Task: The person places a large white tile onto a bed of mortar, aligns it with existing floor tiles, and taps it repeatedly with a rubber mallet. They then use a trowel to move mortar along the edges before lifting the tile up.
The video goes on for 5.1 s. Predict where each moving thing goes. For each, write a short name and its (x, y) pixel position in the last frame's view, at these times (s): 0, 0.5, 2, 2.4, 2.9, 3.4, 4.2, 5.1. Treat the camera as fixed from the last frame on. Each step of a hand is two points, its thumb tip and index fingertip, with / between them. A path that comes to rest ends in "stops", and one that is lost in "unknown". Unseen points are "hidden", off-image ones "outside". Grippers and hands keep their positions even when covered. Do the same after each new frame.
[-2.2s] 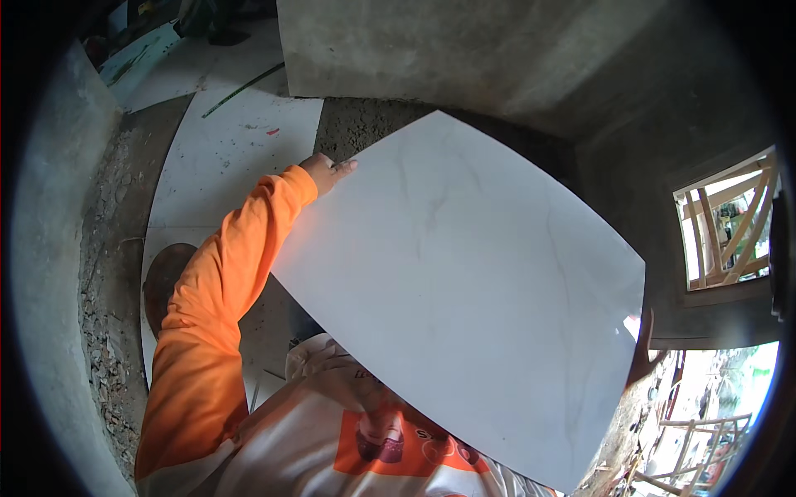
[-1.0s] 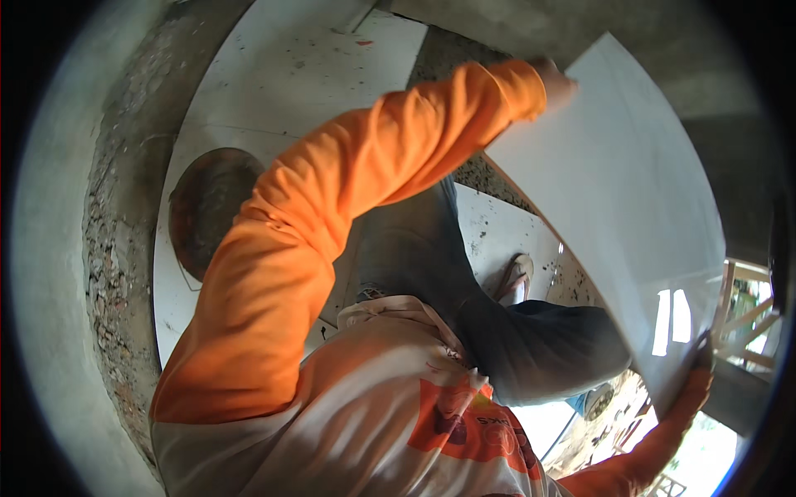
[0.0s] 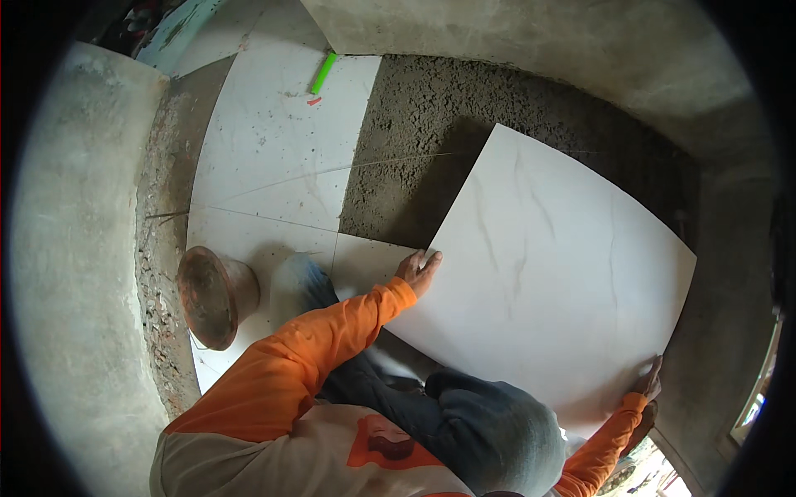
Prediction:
large white marble-patterned tile: (553, 280) (542, 299) (472, 188) (473, 166) (475, 165) (468, 170) stops
left hand: (441, 254)/(421, 250) (453, 257)/(430, 250) (347, 194)/(345, 207) (351, 168)/(343, 181) (361, 163)/(347, 170) (368, 175)/(355, 175) (338, 194)/(329, 185) (346, 236)/(331, 202)
right hand: (660, 354)/(644, 373) (643, 385)/(629, 401) (609, 214)/(598, 240) (607, 193)/(594, 219) (608, 192)/(598, 219) (611, 192)/(598, 210) (608, 192)/(609, 221) (591, 208)/(599, 208)

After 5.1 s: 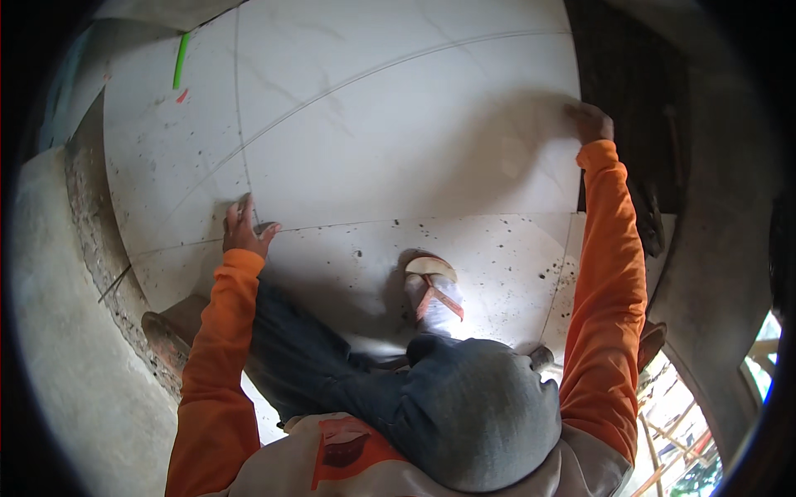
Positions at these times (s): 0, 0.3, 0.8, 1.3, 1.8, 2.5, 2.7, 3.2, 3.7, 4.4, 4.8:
large white marble-patterned tile: (404, 93) (395, 86) (422, 70) (407, 84) stops
rubber mallet with wooden handle: (542, 359) (542, 359) (542, 359) (542, 359) (542, 359) (556, 354) (553, 338) (535, 257) (437, 23) (369, 23) (393, 16)
left hand: (277, 226)/(247, 196) (314, 188)/(276, 175) (430, 187)/(422, 142) (324, 190)/(286, 184) (440, 311)/(445, 292) (365, 193)/(339, 153) (369, 181)/(347, 148) (514, 196)/(537, 212) (294, 19)/(258, 18) (296, 25)/(259, 21) (298, 35)/(263, 26)
right hand: (568, 108)/(577, 106) (545, 120)/(569, 107) (472, 154)/(492, 119) (499, 204)/(533, 179) (460, 256)/(462, 240) (557, 371)/(570, 361) (551, 350)/(556, 352) (515, 289)/(528, 299) (478, 81)/(488, 105) (413, 68)/(437, 78) (425, 76)/(445, 95)

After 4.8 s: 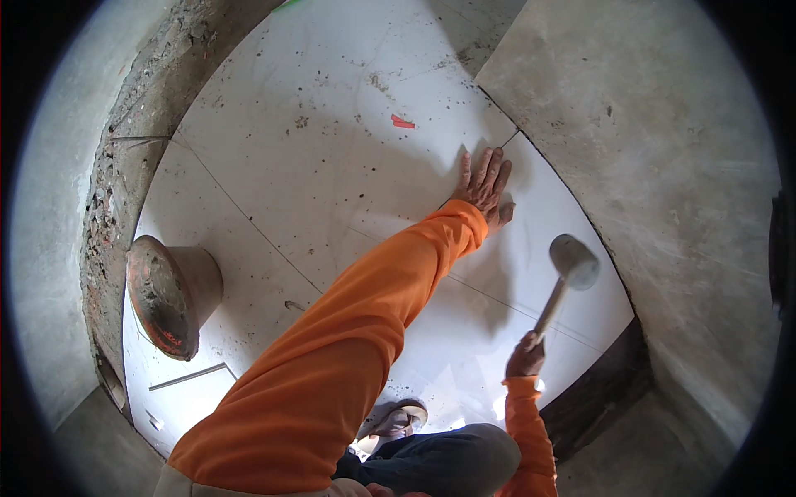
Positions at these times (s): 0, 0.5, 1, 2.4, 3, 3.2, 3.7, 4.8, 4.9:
rubber mallet with wooden handle: (561, 288) (525, 310) (537, 313) (505, 303) (526, 312) (521, 309) (533, 317) (576, 336) (588, 327)
left hand: (512, 210)/(507, 164) (511, 232)/(519, 193) (503, 229)/(504, 195) (432, 330)/(434, 294) (474, 286)/(477, 244) (476, 277)/(470, 232) (463, 274)/(464, 235) (461, 346)/(472, 336) (522, 329)/(524, 323)
right hand: (530, 330)/(522, 342) (500, 348)/(495, 363) (504, 344)/(500, 358) (496, 334)/(490, 340) (505, 341)/(497, 345) (506, 341)/(499, 347) (505, 350)/(498, 356) (531, 378)/(517, 373) (545, 363)/(533, 364)

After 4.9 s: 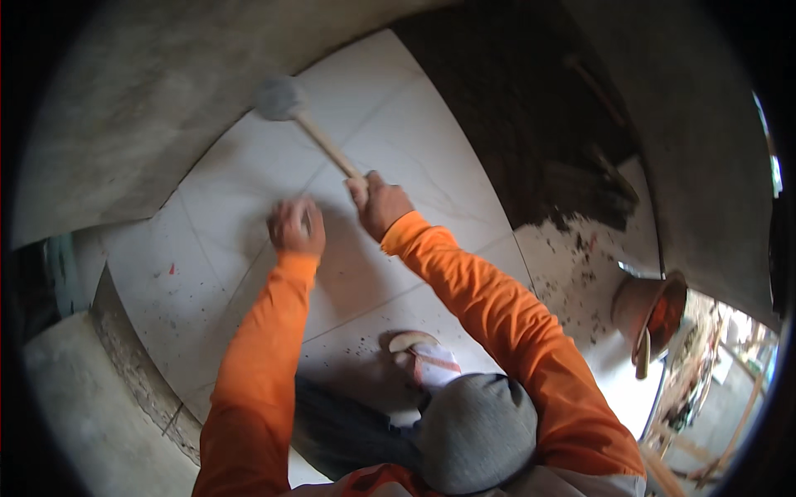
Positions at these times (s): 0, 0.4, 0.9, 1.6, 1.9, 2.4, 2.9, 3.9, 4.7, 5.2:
rubber mallet with wooden handle: (307, 125) (336, 129) (358, 126) (521, 324) (512, 313) stops
pointed mortar trowel: (612, 174) (612, 174) (612, 174) (612, 174) (612, 166) (534, 82) (187, 173) (301, 88) (571, 213) (416, 50)
left hand: (314, 205)/(309, 202) (292, 157)/(266, 137) (289, 161)/(265, 138) (270, 171)/(251, 155) (284, 206)/(264, 193) (254, 203)/(226, 197) (254, 209)/(222, 200) unknown
right hand: (351, 182)/(371, 190) (368, 189)/(385, 195) (393, 197)/(409, 207) (526, 362)/(547, 350) (625, 165)/(634, 155) (545, 107)/(548, 97) (195, 176)/(195, 166) (331, 80)/(324, 73) (578, 233)/(572, 234) (431, 70)/(434, 60)

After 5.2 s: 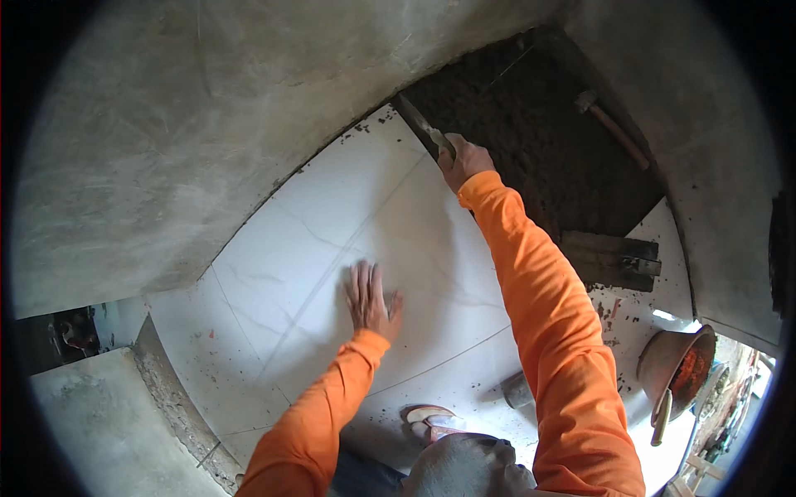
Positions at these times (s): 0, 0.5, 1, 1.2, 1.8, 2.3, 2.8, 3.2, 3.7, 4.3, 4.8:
pointed mortar trowel: (428, 128) (417, 129) (419, 130) (426, 142) (465, 139) (469, 174) (485, 230) (511, 259) (529, 305) (552, 265) (550, 251)
left hand: (397, 294)/(376, 264) (390, 313)/(369, 283) (392, 311)/(369, 281) (391, 312)/(368, 282) (389, 314)/(366, 283) (388, 312)/(366, 281) (388, 313)/(365, 283) (390, 310)/(368, 280) (385, 308)/(367, 278) unknown
right hand: (443, 152)/(446, 139) (427, 151)/(431, 139) (428, 142)/(432, 136) (437, 156)/(447, 156) (475, 179)/(476, 170) (483, 208)/(486, 199) (495, 252)/(501, 244) (526, 280)/(518, 266) (542, 325)/(545, 317) (569, 275)/(583, 262) (567, 259)/(582, 246)

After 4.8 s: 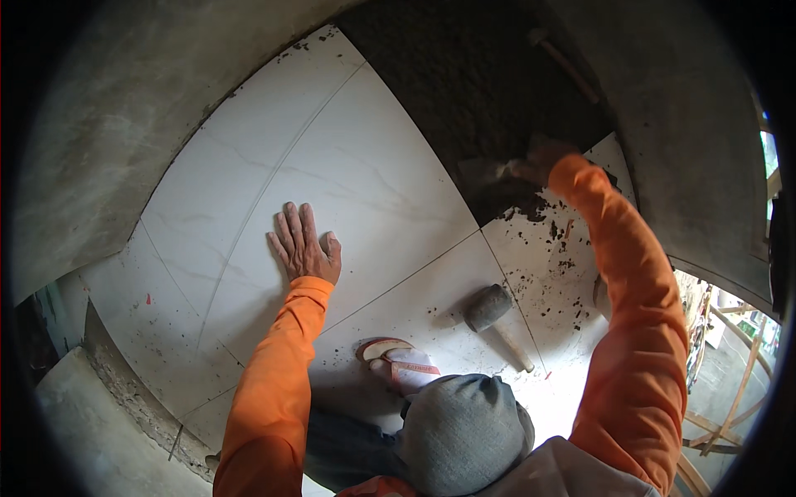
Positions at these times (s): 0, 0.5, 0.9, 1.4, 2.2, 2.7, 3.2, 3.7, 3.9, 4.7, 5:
pointed mortar trowel: (494, 170) (480, 163) (470, 113) (478, 211) (507, 179) (467, 160) (467, 121) (453, 87) (422, 102) (408, 62) (392, 70)
right hand: (516, 173)/(529, 163) (508, 164)/(527, 150) (497, 117)/(521, 113) (493, 231)/(502, 229) (520, 206)/(525, 207) (478, 192)/(485, 183) (488, 156)/(492, 151) (475, 124)/(476, 113) (437, 136)/(440, 121) (431, 92)/(435, 77) (413, 95)/(415, 83)

